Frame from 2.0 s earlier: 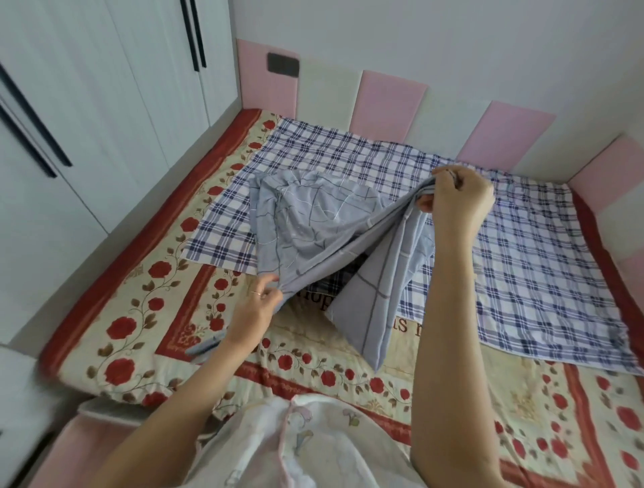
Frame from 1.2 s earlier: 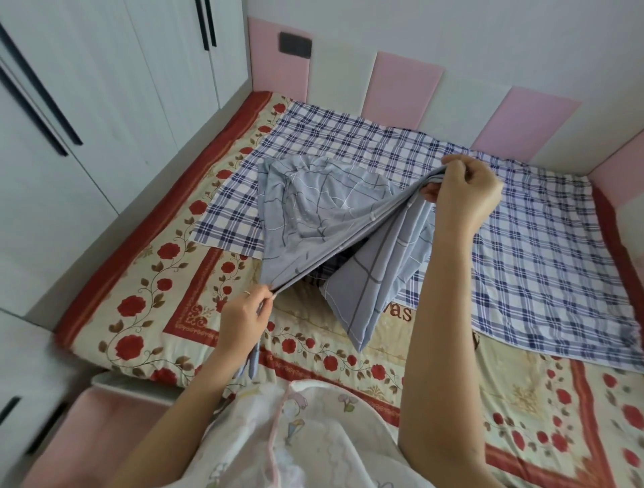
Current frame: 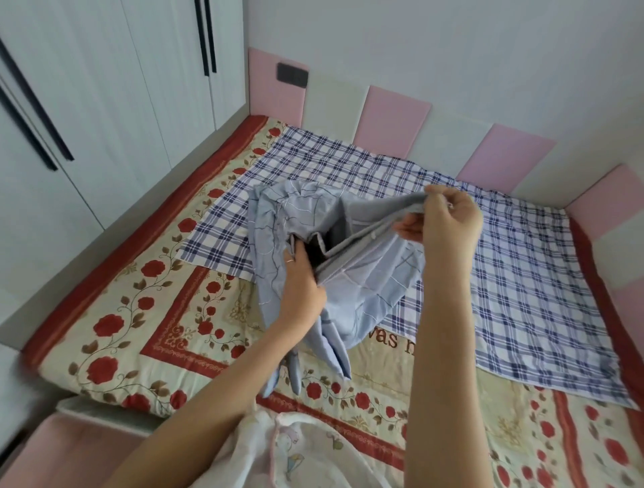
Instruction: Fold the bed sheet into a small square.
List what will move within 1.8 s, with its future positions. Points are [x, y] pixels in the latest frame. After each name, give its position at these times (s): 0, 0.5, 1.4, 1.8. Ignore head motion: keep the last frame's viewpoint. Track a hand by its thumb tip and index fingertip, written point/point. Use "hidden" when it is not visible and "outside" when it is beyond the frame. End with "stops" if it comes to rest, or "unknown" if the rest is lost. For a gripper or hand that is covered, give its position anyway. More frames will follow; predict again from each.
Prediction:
blue-gray grid-patterned bed sheet: [332, 257] [336, 263] [347, 267] [348, 276]
left hand: [313, 278]/[296, 231] [295, 269]/[318, 214] [280, 306]/[279, 308] [273, 323]/[268, 330]
right hand: [435, 203]/[424, 196] [392, 304]/[404, 311] [454, 219]/[429, 197] [487, 226]/[473, 192]

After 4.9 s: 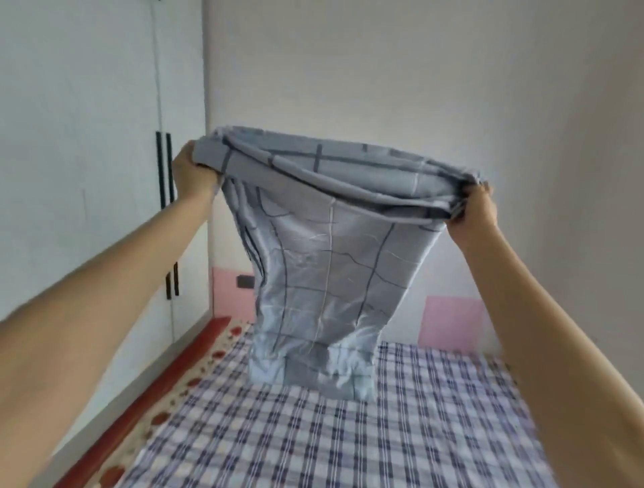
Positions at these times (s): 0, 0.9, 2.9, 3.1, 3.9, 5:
blue-gray grid-patterned bed sheet: [327, 257] outside hidden [358, 444] [415, 487] outside
left hand: [212, 153]/[215, 151] outside unknown
right hand: [459, 193]/[466, 186] outside unknown

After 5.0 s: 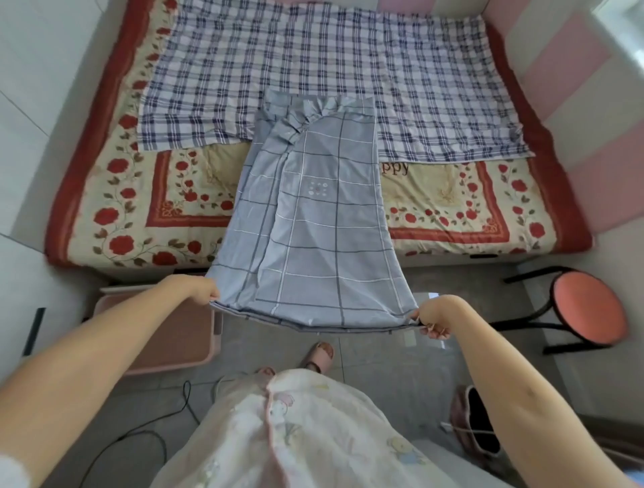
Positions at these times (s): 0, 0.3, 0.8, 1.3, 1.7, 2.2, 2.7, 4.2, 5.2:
blue-gray grid-patterned bed sheet: [314, 216] [296, 257] [297, 214] [319, 160] [320, 132] [314, 159] [314, 167] [314, 174] [308, 176]
left hand: [199, 291]/[204, 296] [170, 350]/[170, 355] [198, 238]/[199, 236] [238, 76]/[231, 81] [253, 74]/[251, 80] [261, 111]/[259, 118] [294, 128]/[292, 117] [247, 212]/[243, 220] [238, 219]/[230, 216]
right hand: [423, 318]/[407, 326] [423, 371]/[413, 382] [426, 267]/[420, 259] [408, 96]/[404, 103] [390, 90]/[388, 97] [370, 124]/[372, 133] [329, 135]/[331, 127] [278, 227]/[275, 214] [322, 246]/[328, 228]

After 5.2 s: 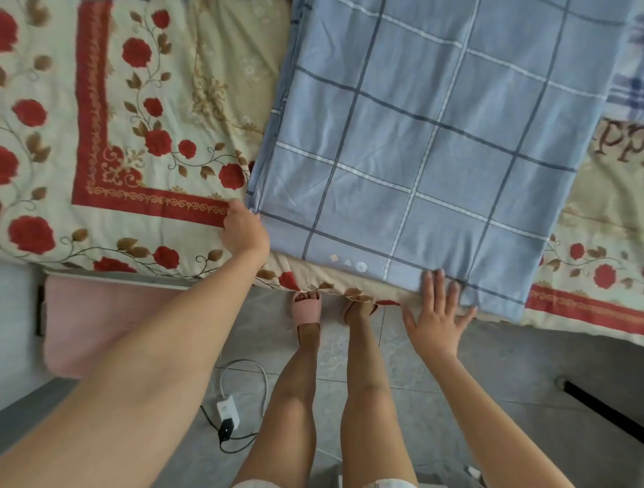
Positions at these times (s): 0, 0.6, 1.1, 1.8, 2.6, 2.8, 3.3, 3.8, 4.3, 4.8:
blue-gray grid-patterned bed sheet: [428, 141] [427, 141] [432, 141] [440, 151] [449, 232] [439, 204] [414, 191] [417, 172] [411, 180] [415, 178]
left hand: [253, 214]/[238, 203] [284, 227]/[258, 190] [260, 216]/[250, 217] [265, 242]/[262, 261] [218, 245]/[217, 250] [279, 91]/[281, 88] [332, 88]/[327, 86] [338, 30]/[321, 57] [400, 72]/[374, 90] [404, 101]/[380, 90]
right hand: [408, 305]/[432, 272] [471, 282]/[504, 274] [506, 299]/[510, 308] [504, 310]/[509, 313] [613, 365]/[583, 360] [635, 179]/[611, 192] [521, 139]/[524, 139] [550, 80]/[553, 102] [558, 115]/[548, 109] [565, 112]/[572, 118]

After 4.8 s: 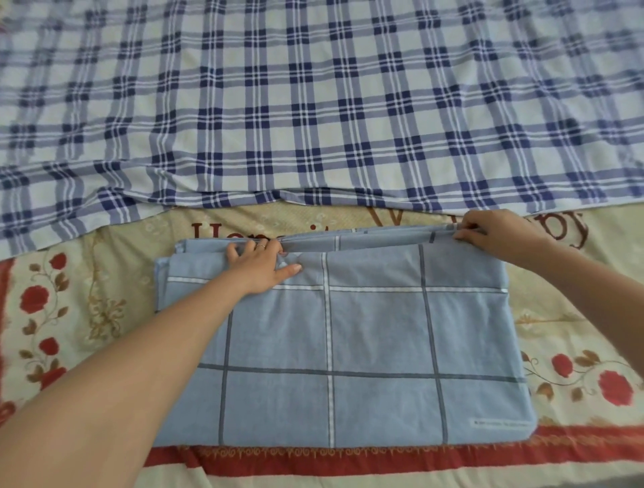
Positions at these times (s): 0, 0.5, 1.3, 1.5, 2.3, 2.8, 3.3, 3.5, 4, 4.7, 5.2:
blue-gray grid-patterned bed sheet: [337, 337] [340, 331] [332, 331] [331, 322] [327, 324] [329, 327] [327, 322] [336, 323] [355, 343] [357, 358] [557, 237]
left hand: [299, 264]/[279, 255] [277, 235]/[259, 258] [303, 280]/[301, 243] [233, 263]/[213, 237] [190, 420]/[157, 399] [298, 366]/[273, 322] [271, 272]/[234, 251] [289, 286]/[274, 242] [349, 254]/[343, 244] [368, 255]/[353, 256] [379, 260]/[348, 251]
right hand: [456, 231]/[466, 234] [445, 225]/[456, 235] [342, 301]/[330, 264] [407, 265]/[419, 230] [466, 382]/[496, 351] [421, 341]/[437, 305] [462, 246]/[496, 234] [440, 310]/[452, 288] [331, 425]/[347, 416] [412, 408]/[393, 402] outside/[635, 427]

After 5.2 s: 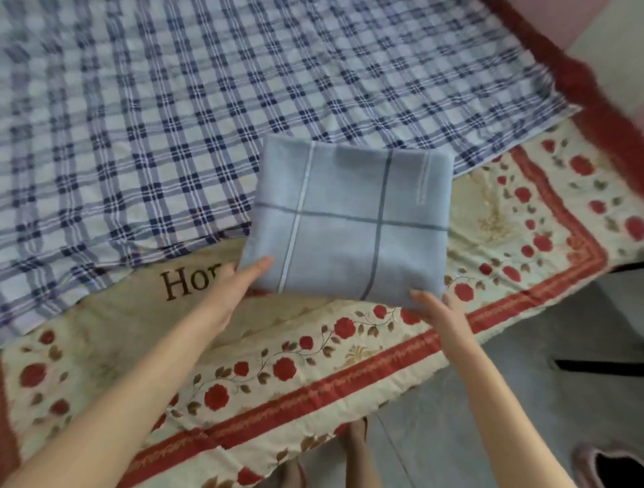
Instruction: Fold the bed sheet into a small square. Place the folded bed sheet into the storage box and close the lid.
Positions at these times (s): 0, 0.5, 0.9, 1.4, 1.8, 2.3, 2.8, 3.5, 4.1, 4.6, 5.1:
blue-gray grid-patterned bed sheet: [347, 221] [307, 331] [303, 330] [306, 321] [304, 327] [305, 317] [300, 325] outside outside outside outside
left hand: [279, 251]/[270, 255] [251, 368]/[246, 382] [255, 334]/[247, 325] [252, 312]/[230, 304] [271, 271]/[257, 256] [286, 362]/[255, 358] [317, 362]/[306, 366] outside outside outside outside
right hand: [408, 286]/[407, 288] [352, 380]/[362, 369] [354, 292]/[362, 274] [359, 264]/[365, 264] [333, 270]/[343, 250] [336, 318]/[337, 282] [328, 297]/[335, 284] outside outside outside outside

